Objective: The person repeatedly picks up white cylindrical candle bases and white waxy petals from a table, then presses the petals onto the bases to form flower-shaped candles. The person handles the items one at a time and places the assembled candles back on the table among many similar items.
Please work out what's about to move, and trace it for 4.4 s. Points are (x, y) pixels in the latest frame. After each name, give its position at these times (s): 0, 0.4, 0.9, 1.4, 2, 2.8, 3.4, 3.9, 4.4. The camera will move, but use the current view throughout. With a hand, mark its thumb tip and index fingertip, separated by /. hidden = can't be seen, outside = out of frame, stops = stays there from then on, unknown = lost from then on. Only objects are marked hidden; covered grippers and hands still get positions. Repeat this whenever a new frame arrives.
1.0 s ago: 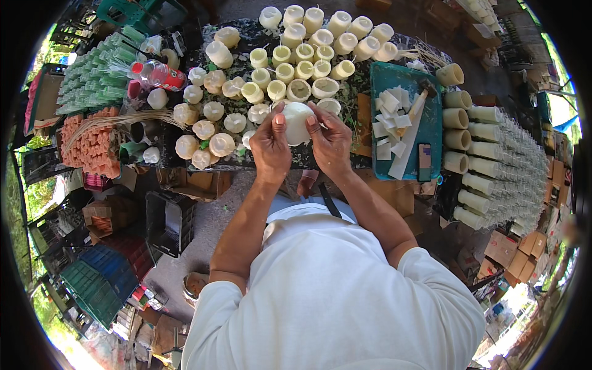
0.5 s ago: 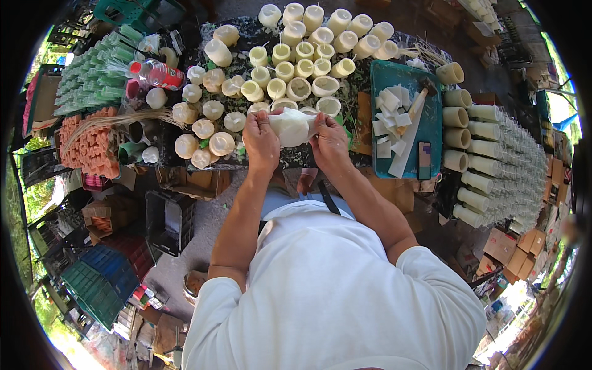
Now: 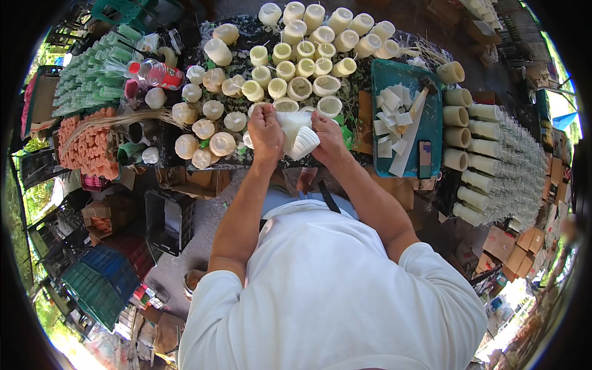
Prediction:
white silicone candle mold: (296, 132) (309, 134) (298, 135) (299, 128) (285, 123) (284, 110) (284, 108) (269, 112) (239, 122)
white pumpkin-shaped candle: hidden (296, 118) (287, 117) (294, 106) (300, 140) (310, 105) (310, 105) (299, 106) (314, 103)
left hand: (268, 103)/(275, 110) (285, 119)/(287, 110) (275, 118)/(279, 119) (283, 106)/(280, 103) (294, 128)/(291, 117) (279, 111)/(278, 108) (293, 118)/(283, 115) (281, 118)/(269, 120) (237, 125)/(233, 106)
right hand: (313, 110)/(303, 115) (314, 109)/(306, 106) (309, 102)/(295, 107) (292, 135)/(293, 118) (291, 143)/(290, 132) (308, 106)/(307, 97) (308, 106)/(307, 97) (307, 99)/(299, 101) (324, 98)/(317, 98)

